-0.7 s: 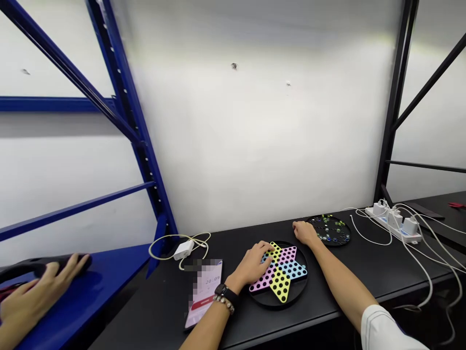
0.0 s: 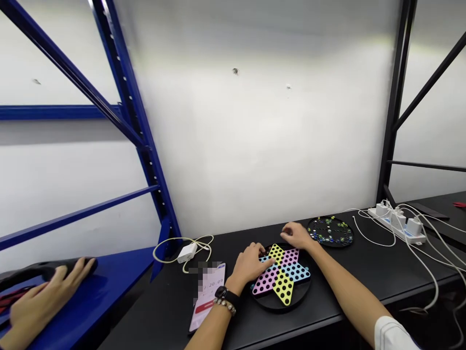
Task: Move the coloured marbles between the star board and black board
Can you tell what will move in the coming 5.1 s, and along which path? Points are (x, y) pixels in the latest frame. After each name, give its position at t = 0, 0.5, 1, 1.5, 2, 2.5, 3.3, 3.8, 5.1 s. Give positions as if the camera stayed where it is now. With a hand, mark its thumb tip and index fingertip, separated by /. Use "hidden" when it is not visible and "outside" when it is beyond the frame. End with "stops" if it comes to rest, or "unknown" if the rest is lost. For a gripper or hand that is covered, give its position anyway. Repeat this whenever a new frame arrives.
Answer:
star-shaped Chinese checkers board: (280, 275) (279, 276) (273, 281) stops
left hand: (272, 259)/(266, 254) (271, 259)/(267, 250) (271, 255)/(265, 254) (271, 255)/(265, 255) (271, 256)/(266, 256) (271, 256)/(266, 256) (272, 256)/(267, 256) (272, 257)/(267, 256) (279, 269)/(273, 247)
right hand: (283, 234)/(283, 233) (272, 252)/(273, 249) (274, 244)/(280, 249) (271, 243)/(271, 252) (271, 248)/(276, 255) (272, 248)/(280, 257) (313, 218)/(315, 226) (274, 246)/(281, 252) (279, 249)/(275, 250)

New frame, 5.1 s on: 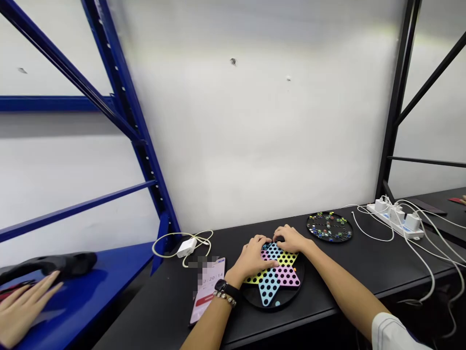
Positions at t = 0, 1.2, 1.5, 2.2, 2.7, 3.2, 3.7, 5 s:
star-shaped Chinese checkers board: (272, 273) (270, 268) (271, 269) (272, 270) (272, 269) (272, 270) (270, 259) (267, 255)
left hand: (278, 263)/(273, 242) (273, 253)/(273, 245) (274, 255)/(275, 246) (276, 254)/(275, 245) (280, 262)/(276, 245) (279, 263)/(275, 245) (273, 252)/(271, 244) (269, 247)/(265, 245)
right hand: (278, 244)/(274, 245) (274, 239)/(278, 246) (278, 240)/(283, 247) (302, 216)/(303, 225) (289, 226)/(293, 233) (283, 225)/(293, 236) (296, 224)/(300, 227) (298, 231)/(296, 231)

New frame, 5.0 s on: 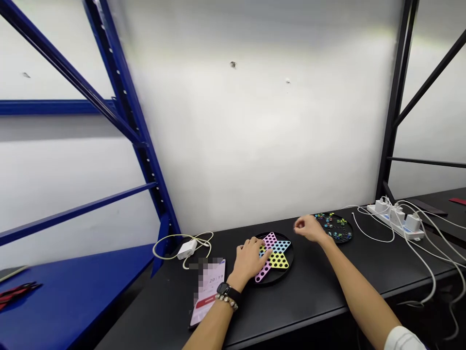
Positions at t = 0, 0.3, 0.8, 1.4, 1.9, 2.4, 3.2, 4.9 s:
star-shaped Chinese checkers board: (267, 257) (270, 257) (275, 264) (276, 262) (273, 256) (271, 252) stops
left hand: (270, 249)/(265, 247) (275, 258)/(273, 247) (270, 264)/(282, 253) (263, 251)/(274, 246) (271, 252)/(266, 239) (274, 256)/(264, 240) (271, 252)/(265, 240) (269, 251)/(265, 242)
right hand: (298, 233)/(296, 233) (318, 226)/(319, 222) (287, 236)/(282, 238) (289, 238)/(285, 243) (286, 236)/(285, 234) (282, 240)/(283, 231) (326, 226)/(322, 225) (322, 213)/(322, 212)

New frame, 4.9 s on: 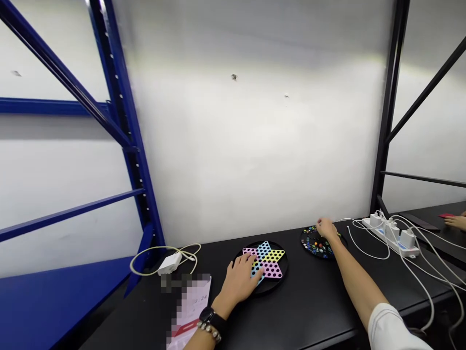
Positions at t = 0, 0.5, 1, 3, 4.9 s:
right hand: (318, 225)/(318, 225) (319, 231)/(322, 230) (317, 218)/(316, 220) (306, 232)/(312, 235) (315, 220)/(316, 224)

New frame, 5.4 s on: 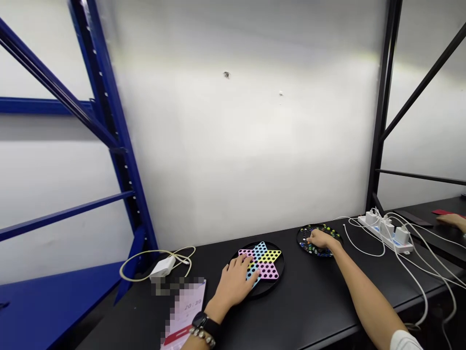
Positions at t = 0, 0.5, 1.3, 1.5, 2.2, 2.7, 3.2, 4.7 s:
right hand: (305, 242)/(313, 243) (311, 225)/(318, 232) (325, 236)/(337, 238) (325, 247)/(336, 244) (323, 245)/(327, 245) (329, 249)/(336, 251) (329, 239)/(332, 244) (309, 239)/(310, 243)

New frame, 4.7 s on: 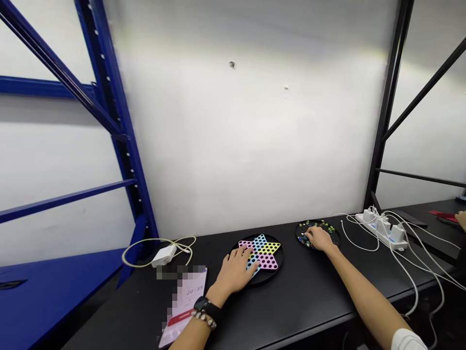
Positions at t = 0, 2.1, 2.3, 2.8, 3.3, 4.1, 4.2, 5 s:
handful of glass marbles: hidden (294, 226) hidden hidden hidden hidden hidden (278, 258)
right hand: (306, 234)/(308, 237) (293, 212)/(290, 218) unknown

